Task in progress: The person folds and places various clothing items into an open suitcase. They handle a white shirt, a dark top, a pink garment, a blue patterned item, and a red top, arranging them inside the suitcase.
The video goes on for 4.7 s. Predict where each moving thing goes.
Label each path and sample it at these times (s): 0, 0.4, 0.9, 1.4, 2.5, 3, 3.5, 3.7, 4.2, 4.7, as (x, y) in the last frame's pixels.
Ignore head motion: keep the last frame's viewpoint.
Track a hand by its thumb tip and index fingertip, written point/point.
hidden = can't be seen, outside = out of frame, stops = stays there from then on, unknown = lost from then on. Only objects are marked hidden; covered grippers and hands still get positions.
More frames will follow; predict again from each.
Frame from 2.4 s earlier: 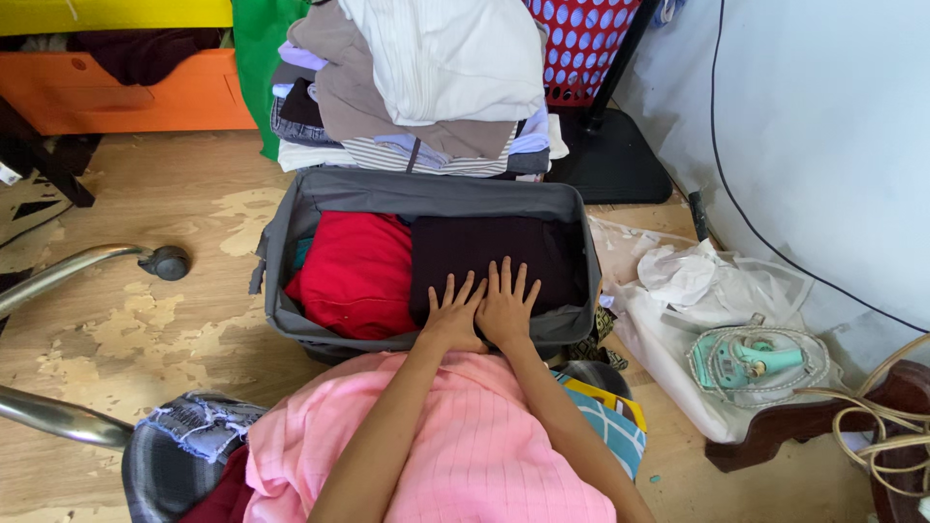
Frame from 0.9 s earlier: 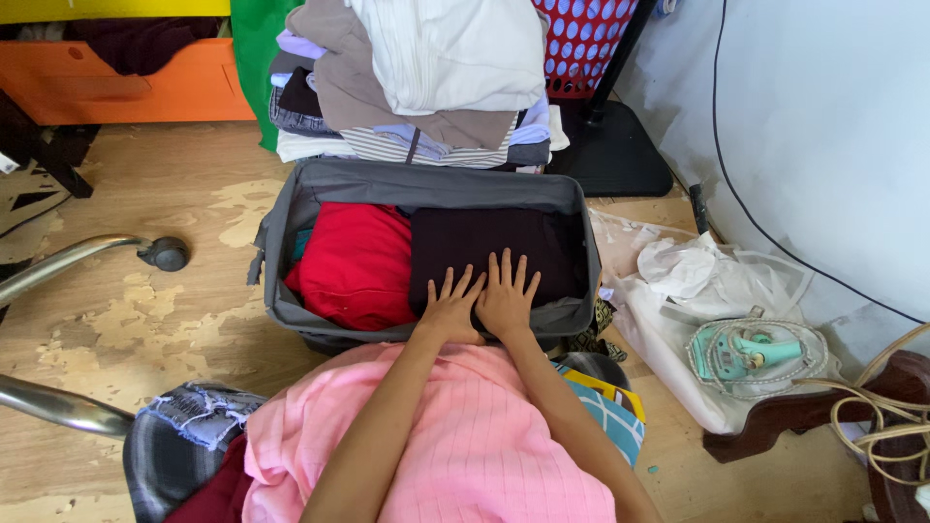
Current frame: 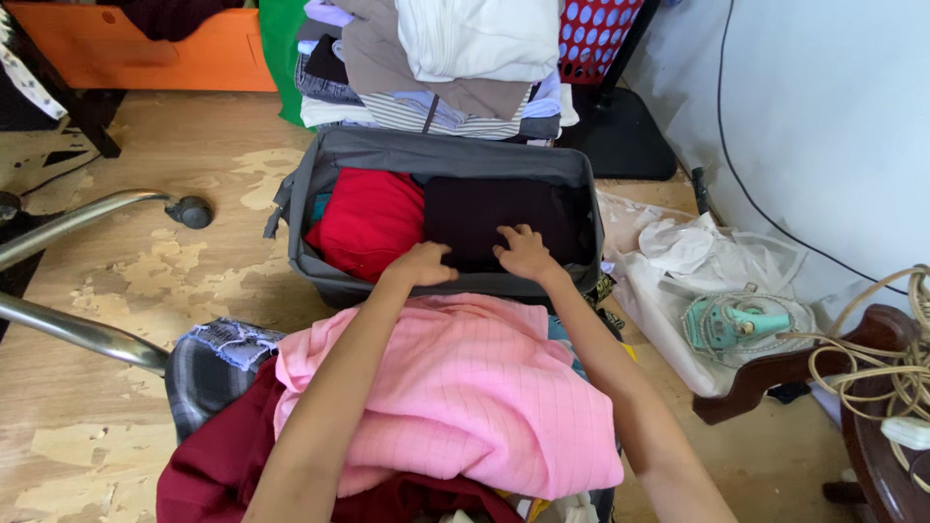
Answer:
white folded garment: (480, 38) (480, 38) (480, 38) (480, 38) outside (440, 120) (381, 148) (356, 160) (367, 203) (359, 215)
left hand: (453, 276)/(447, 248) (430, 270)/(426, 250) (411, 245)/(411, 228) (439, 185)/(440, 171) (444, 101)/(437, 61) (310, 211)/(277, 185) (298, 230)/(292, 236) (289, 226)/(284, 231) (296, 210)/(288, 207) (374, 206)/(352, 173)
right hand: (496, 251)/(501, 229) (492, 249)/(492, 227) (504, 147)/(511, 79) (498, 80)/(463, 5) outside outside unknown

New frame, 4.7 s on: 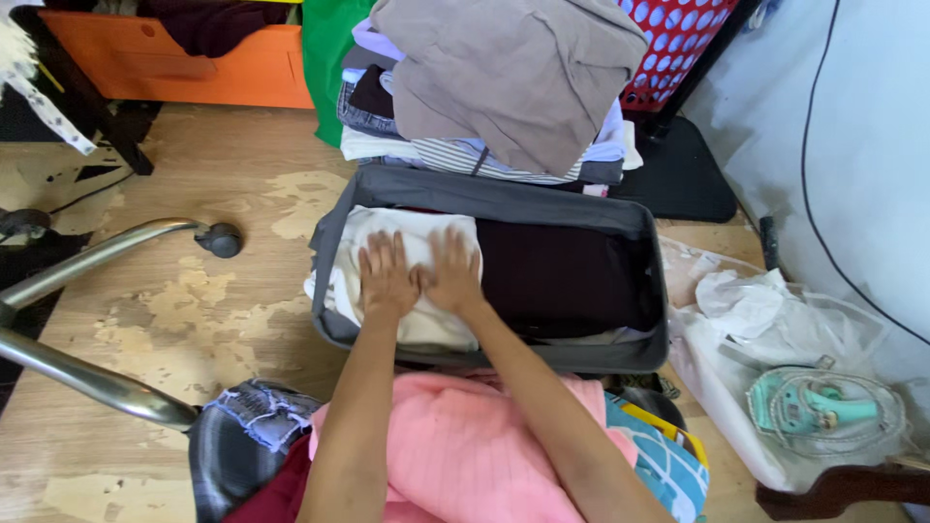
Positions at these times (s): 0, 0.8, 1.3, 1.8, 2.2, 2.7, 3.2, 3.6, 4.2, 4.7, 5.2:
gray fabric suitcase: (491, 269) (491, 269) (491, 269) (502, 278) (512, 272) (506, 281) stops
left hand: (421, 263)/(400, 226) (358, 278)/(363, 250) (359, 270)/(364, 240) (354, 226)/(354, 188) (330, 207)/(341, 170) (355, 219)/(340, 196) (459, 276)/(424, 241) (459, 273)/(423, 239) unknown
right hand: (426, 267)/(442, 229) (374, 335)/(350, 310) (420, 290)/(407, 278) (662, 261)/(674, 247) (679, 219)/(681, 214) (641, 241)/(657, 216) (545, 255)/(561, 228) (547, 263)/(563, 240) (549, 254)/(566, 232) stops

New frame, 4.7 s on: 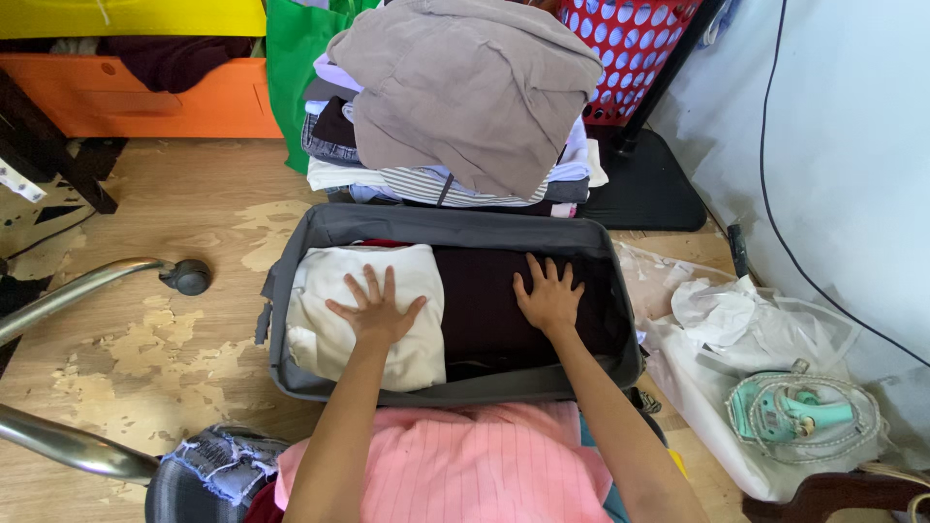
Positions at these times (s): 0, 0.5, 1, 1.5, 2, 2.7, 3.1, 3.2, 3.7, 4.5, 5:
pink garment: (458, 468) (458, 468) (458, 468) outside outside (515, 152) outside outside (498, 78) (625, 370) (625, 370)
blue emoji-print cloth: (599, 465) (599, 465) (599, 465) (599, 465) (599, 465) (599, 465) (599, 465) (599, 465) (599, 465) (554, 502) (589, 356)
right hand: (516, 278)/(532, 254) (516, 278)/(532, 255) (481, 341)/(489, 328) outside outside unknown

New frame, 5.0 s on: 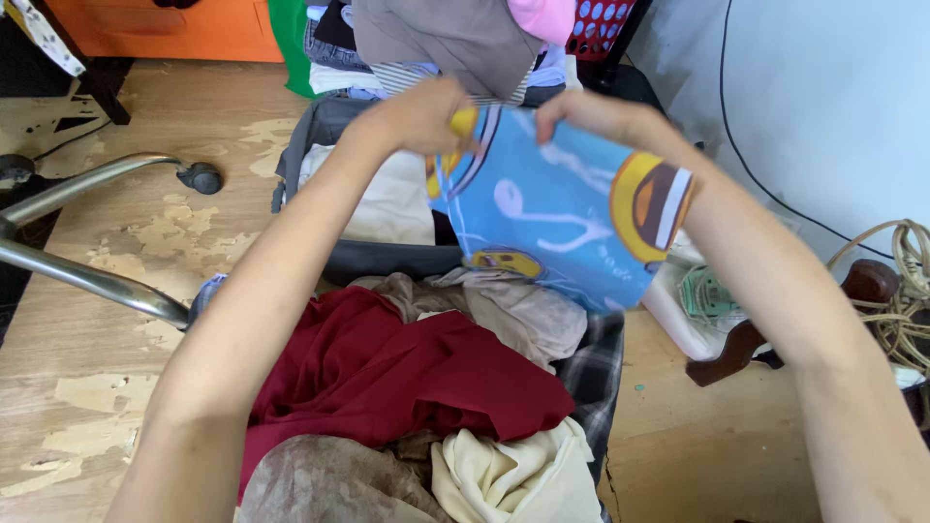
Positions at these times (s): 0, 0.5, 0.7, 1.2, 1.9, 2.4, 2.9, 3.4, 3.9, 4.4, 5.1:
blue emoji-print cloth: (552, 203) (458, 126) (451, 115) (469, 120) (430, 83) (399, 105) (414, 122) (440, 128) (457, 103) (475, 171) (465, 152)
left hand: (476, 149)/(469, 134) outside (368, 49)/(350, 72) (417, 69)/(417, 65) outside outside (400, 48)/(383, 11) (393, 72)/(366, 35) (381, 19)/outside (407, 174)/(409, 169) (429, 145)/(394, 118)
right hand: (546, 142)/(547, 155) (529, 60)/(533, 63) (498, 42)/(506, 55) (521, 28)/(529, 37) (554, 77)/(503, 94) (531, 81)/(510, 115) (506, 93)/(507, 111) (534, 80)/(528, 77) (548, 42)/(550, 17) (552, 193)/(553, 179) (510, 153)/(533, 117)

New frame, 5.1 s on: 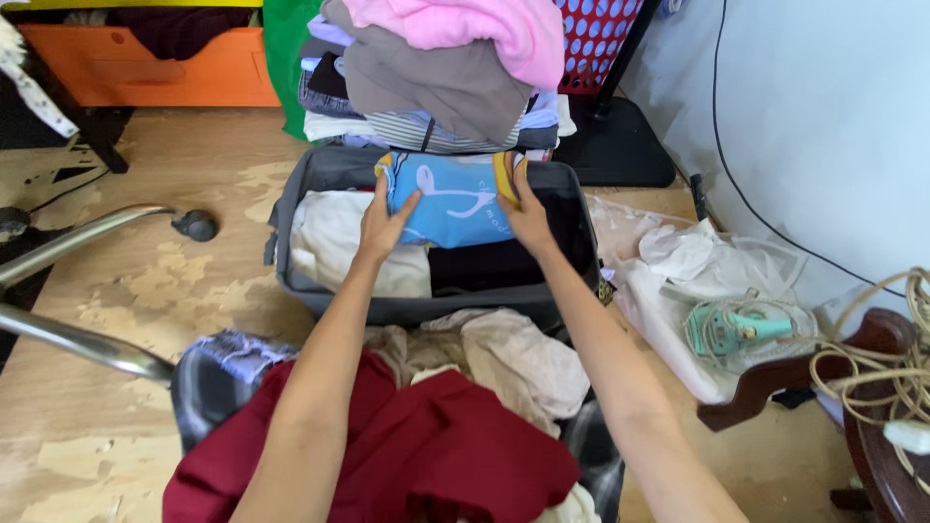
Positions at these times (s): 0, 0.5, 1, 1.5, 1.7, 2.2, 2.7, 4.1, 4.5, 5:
blue emoji-print cloth: (453, 199) (448, 220) (428, 206) (375, 206) (369, 206) (373, 213) stops
maroon garment: (400, 450) (400, 450) (400, 450) (400, 450) (400, 450) (400, 450) (400, 450) (392, 455) (420, 425) (420, 425)
left hand: (416, 195)/(380, 169) (412, 220)/(370, 196) (417, 231)/(443, 182) (396, 241)/(374, 198) (395, 233)/(380, 199) (385, 222)/(355, 190) (373, 234)/(358, 198) (473, 423)/(457, 394) (490, 406)/(499, 381) (495, 394)/(457, 337)
right hand: (500, 198)/(521, 161) (488, 205)/(519, 209) (475, 176)/(491, 180) (432, 193)/(458, 165) (401, 214)/(396, 177) (398, 234)/(410, 207) (403, 298)/(408, 288) (496, 367)/(514, 339) (490, 376)/(511, 330) (479, 374)/(493, 356)

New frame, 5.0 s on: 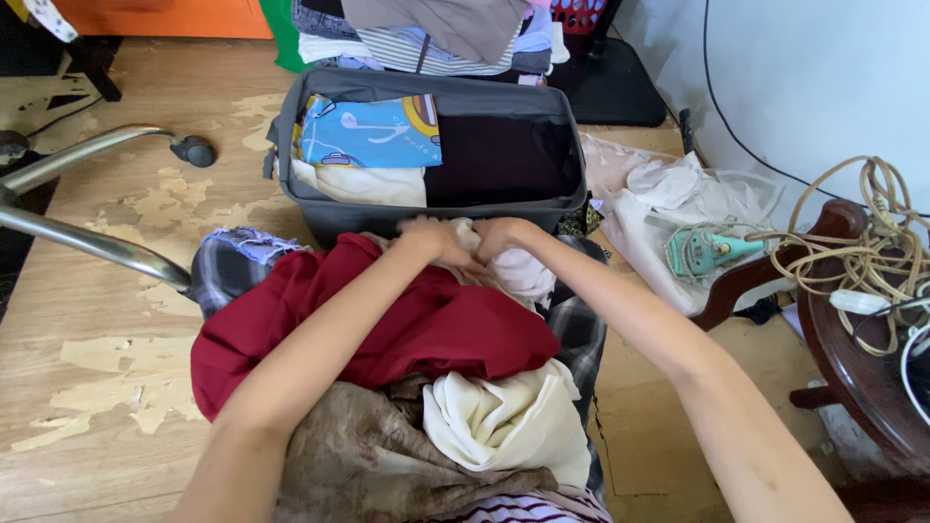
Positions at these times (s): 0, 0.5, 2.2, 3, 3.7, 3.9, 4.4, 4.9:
pale beige cloth: (506, 264) (510, 253) (454, 127) (446, 149) (457, 168) (459, 177) stops
right hand: (469, 267)/(482, 259) (502, 245)/(512, 246) (437, 40)/outside (458, 66)/(451, 60) (457, 106)/(471, 83) (456, 120)/(470, 102) (457, 133)/(470, 113) (480, 129)/(476, 96)

